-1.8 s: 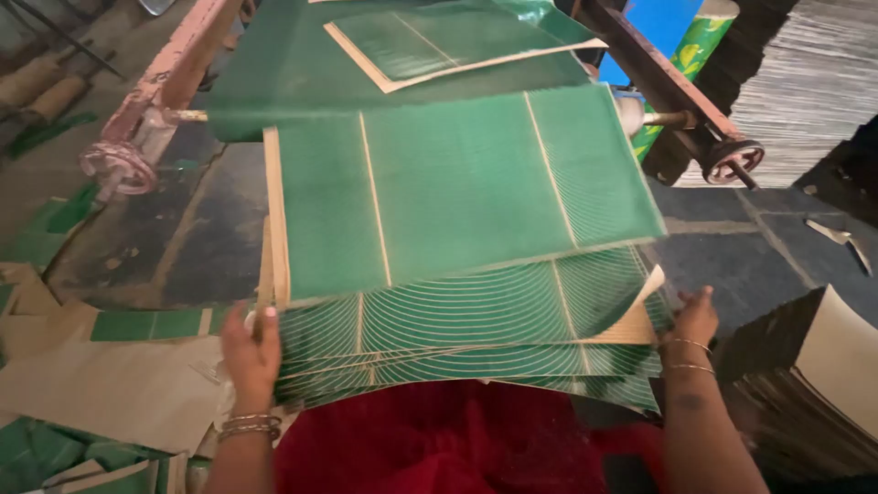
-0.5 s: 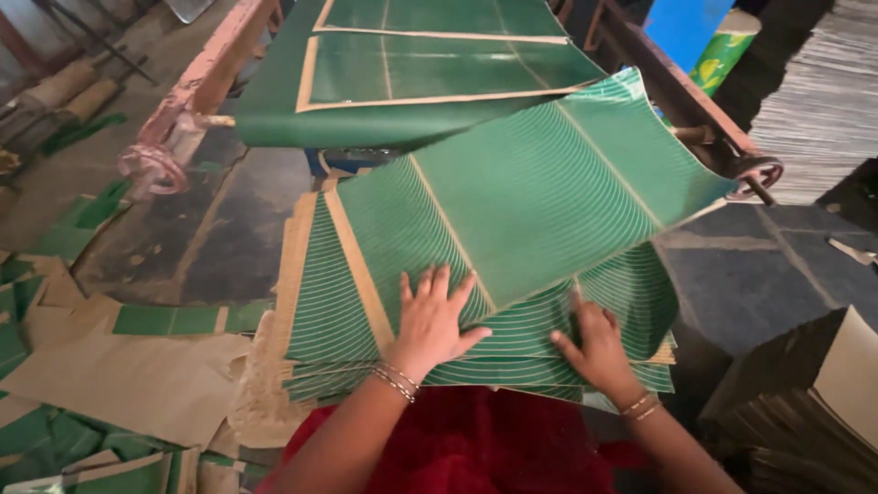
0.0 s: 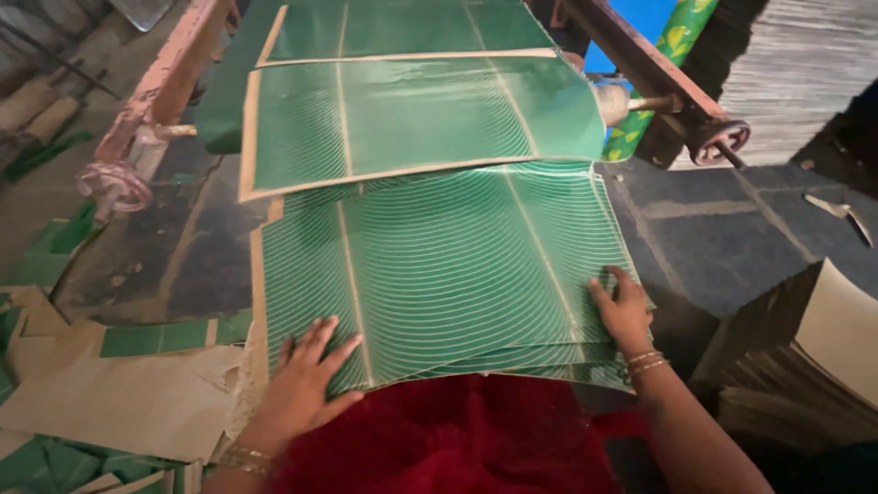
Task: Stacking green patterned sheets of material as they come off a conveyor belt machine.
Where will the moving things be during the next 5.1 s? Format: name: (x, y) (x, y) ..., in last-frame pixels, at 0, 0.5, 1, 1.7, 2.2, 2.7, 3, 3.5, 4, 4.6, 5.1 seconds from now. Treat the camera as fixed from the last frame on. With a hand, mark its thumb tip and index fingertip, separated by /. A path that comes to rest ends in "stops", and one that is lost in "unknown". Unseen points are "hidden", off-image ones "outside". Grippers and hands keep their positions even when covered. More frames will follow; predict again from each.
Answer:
stack of green patterned sheets: (446, 295) (458, 314) (453, 313) (438, 287) (444, 303) (452, 283) (452, 285) (454, 320) (446, 293) (455, 284) (417, 279)
green patterned sheet: (425, 121) (410, 209) (431, 259) hidden hidden hidden hidden hidden hidden hidden hidden
green patterned sheet: hidden hidden (423, 27) (423, 27) (423, 27) (443, 242) (445, 251) hidden hidden hidden hidden
green patterned sheet: hidden hidden hidden hidden (384, 42) (384, 42) (384, 42) (384, 42) (432, 251) hidden hidden
left hand: (363, 394)/(360, 335) (431, 304)/(411, 248) (437, 313)/(424, 267) (427, 383)/(414, 308) (433, 377)/(425, 304) (437, 371)/(412, 307) (441, 376)/(419, 308) (304, 306)/(266, 288) (239, 317)/(240, 316) (255, 308)/(260, 302) (265, 289)/(255, 281)
right hand: (590, 284)/(608, 270) (539, 288)/(540, 259) (667, 223)/(684, 231) (510, 303)/(520, 258) (575, 279)/(589, 250) (697, 264)/(668, 256) (567, 278)/(582, 249) (616, 267)/(633, 259) (642, 266)/(642, 265) (654, 272)/(655, 264) (637, 290)/(637, 272)

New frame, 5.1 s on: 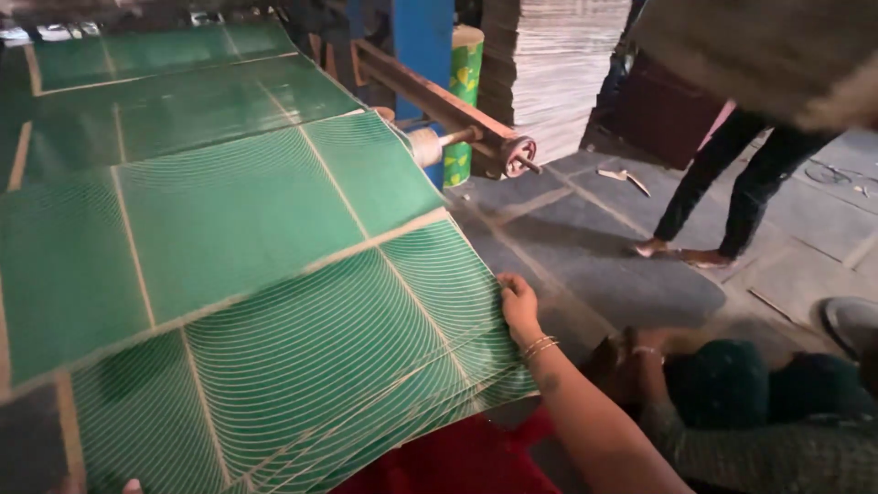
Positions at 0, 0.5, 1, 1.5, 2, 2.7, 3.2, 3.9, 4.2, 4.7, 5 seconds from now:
stack of green patterned sheets: (295, 364) (291, 369) (288, 395) (249, 400) (159, 468) (216, 458) outside (182, 417) (214, 433) (134, 483) outside
left hand: (106, 451)/(89, 447) outside (103, 488)/outside outside (138, 459)/(76, 451) outside outside (190, 449)/(140, 425) (199, 444)/(148, 421) (250, 431)/(202, 398) (305, 435)/(262, 385)
right hand: (504, 292)/(498, 277) (504, 278)/(502, 276) (507, 275)/(507, 271) (509, 270)/(507, 260) (505, 267)/(520, 255) (502, 266)/(506, 256) (514, 261)/(505, 257) (495, 279)/(500, 257) (423, 338)/(415, 298) (423, 353)/(414, 296) (481, 323)/(469, 282)

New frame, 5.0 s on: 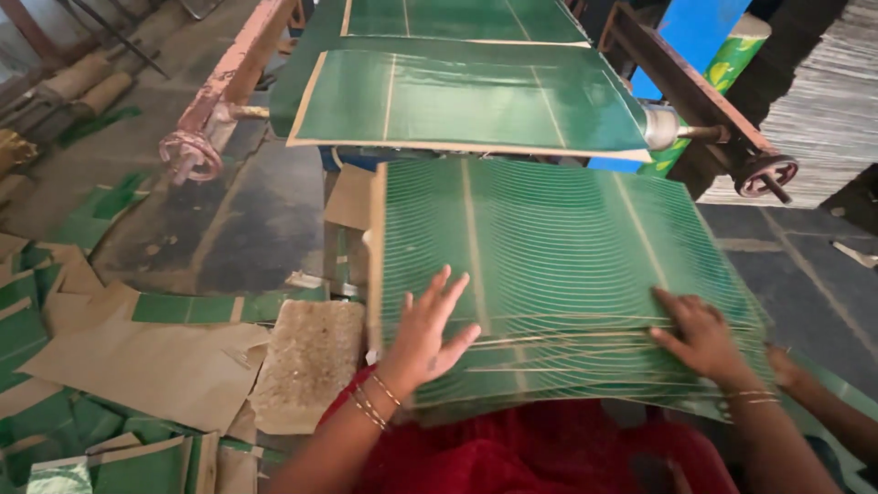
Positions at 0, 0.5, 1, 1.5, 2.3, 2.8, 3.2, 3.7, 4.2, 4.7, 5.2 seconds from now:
stack of green patterned sheets: (556, 288) (711, 340) (877, 405) stops
stack of green patterned sheets: hidden hidden (471, 260) (475, 286) (483, 305) (484, 317) (631, 337) (496, 334) (451, 371) (449, 379) (460, 334)
green patterned sheet: hidden hidden (475, 94) (475, 94) (489, 201) (485, 262) (489, 266) (499, 274) (440, 201) (473, 267) (469, 308)
green patterned sheet: hidden hidden (503, 58) (503, 58) (503, 58) (503, 58) (531, 279) (609, 180) (285, 83) (410, 159) hidden
left hand: (477, 332)/(460, 277) (383, 270)/(350, 248) (363, 312)/(351, 289) (307, 295)/(287, 300) (314, 259)/(282, 259) (309, 230)/(313, 217) (339, 246)/(345, 238) (248, 263)/(231, 249) (199, 186)/(190, 195) (309, 235)/(298, 253) (435, 346)/(423, 284)
right hand: (651, 332)/(655, 290) (777, 371)/(809, 345) (636, 314)/(646, 297) (647, 320)/(638, 323) (684, 304)/(674, 308) (664, 322)/(659, 321) (674, 319)/(677, 309) (670, 308)/(663, 307) (579, 337)/(579, 323) (558, 388)/(569, 330) (572, 380)/(562, 365)

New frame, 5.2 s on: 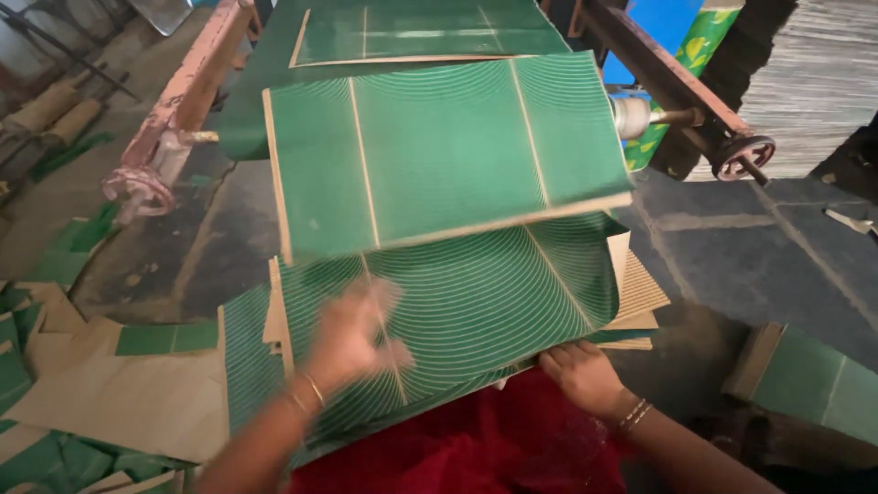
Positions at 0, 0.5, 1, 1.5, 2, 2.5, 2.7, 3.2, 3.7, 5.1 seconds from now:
stack of green patterned sheets: (439, 336) (441, 348) (447, 316) (474, 323) (475, 308) (461, 284) (468, 285) (459, 301) (465, 296) (466, 299)
left hand: (412, 352)/(395, 290) (446, 423)/(469, 340) (457, 388)/(452, 318) (229, 321)/(263, 338) (313, 297)/(297, 300) (344, 399)/(378, 341) (353, 400)/(366, 327) (341, 370)/(381, 350) (334, 397)/(337, 329) (289, 327)/(273, 329)
right hand: (556, 370)/(546, 356) (532, 382)/(522, 364) (559, 343)/(571, 331) (669, 228)/(648, 265) (609, 253)/(625, 252) (592, 354)/(571, 320) (600, 366)/(579, 304) (537, 305)/(551, 267) (578, 435)/(551, 362) (678, 273)/(668, 275)

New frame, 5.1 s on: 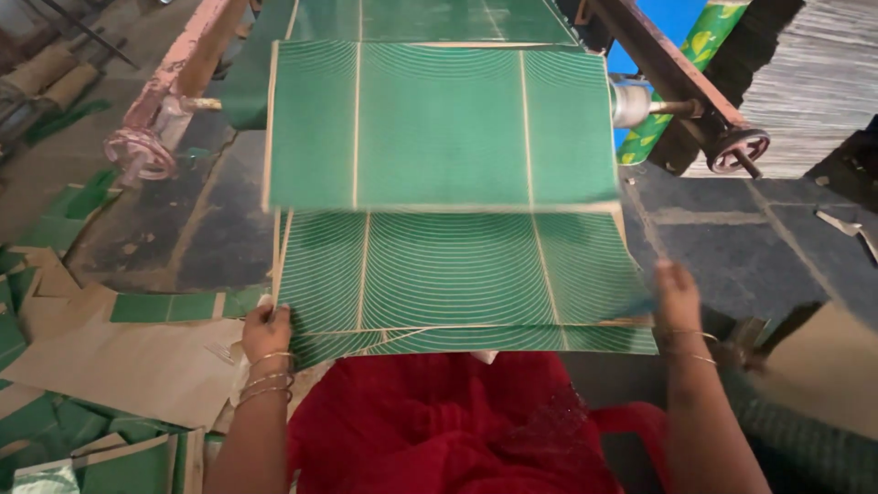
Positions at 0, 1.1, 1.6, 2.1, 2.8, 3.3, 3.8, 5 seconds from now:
stack of green patterned sheets: (460, 281) (456, 288) (455, 254) (449, 258) (437, 258) (450, 285) (452, 260) (463, 281)
green patterned sheet: hidden hidden hidden hidden hidden (430, 43) (430, 43) (420, 188)
left hand: (285, 305)/(269, 307) (396, 358)/(386, 281) (407, 350)/(403, 287) (346, 369)/(371, 311) (322, 360)/(307, 295) (255, 316)/(237, 314) (281, 307)/(230, 314) (284, 173)/(270, 160)
right hand: (668, 260)/(659, 262) (642, 281)/(659, 291) (563, 337)/(543, 291) (573, 322)/(553, 290) (597, 337)/(593, 305) (666, 292)/(657, 291) (657, 269)/(663, 289) (539, 343)/(539, 282)

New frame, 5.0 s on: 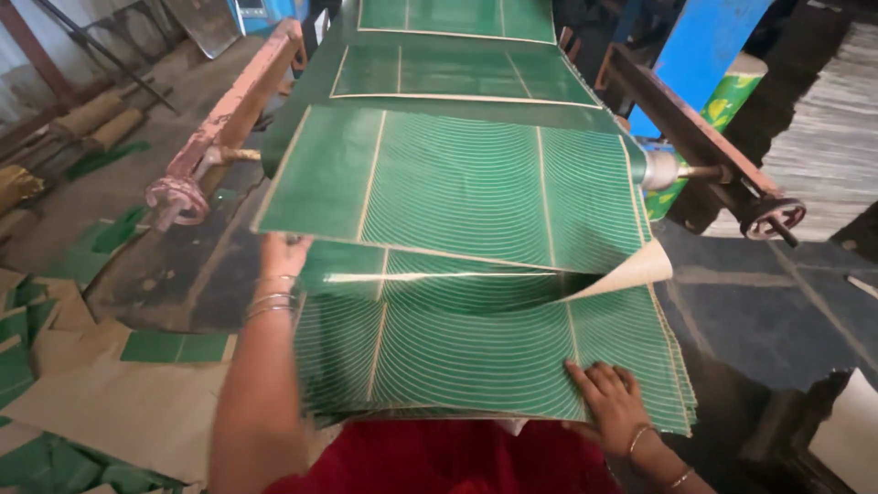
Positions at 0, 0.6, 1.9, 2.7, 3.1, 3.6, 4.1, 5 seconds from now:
stack of green patterned sheets: (487, 350) (479, 385) (474, 397) (507, 396) (501, 381) (485, 398) (499, 378) (511, 353)
green patterned sheet: (466, 277) (360, 371) hidden hidden hidden hidden hidden hidden
green patterned sheet: (460, 185) (447, 274) hidden hidden hidden hidden hidden hidden
green patterned sheet: hidden hidden (491, 247) (502, 253) (524, 210) (471, 237) (493, 336) (509, 330)
green patterned sheet: hidden hidden (470, 131) (477, 141) (470, 84) (379, 161) (420, 252) (502, 438)
left hand: (314, 231)/(302, 218) (279, 301)/(267, 285) (260, 381)/(253, 363) (344, 237)/(316, 227) (394, 178)/(377, 160) (345, 259)/(323, 244) (325, 309)/(296, 294) (345, 333)/(312, 307)
right hand: (567, 425)/(568, 357) (548, 408)/(567, 380) (581, 454)/(563, 379) (594, 434)/(566, 375) (593, 425)/(562, 375) (564, 437)/(563, 383) (577, 431)/(565, 371) (571, 435)/(573, 349)

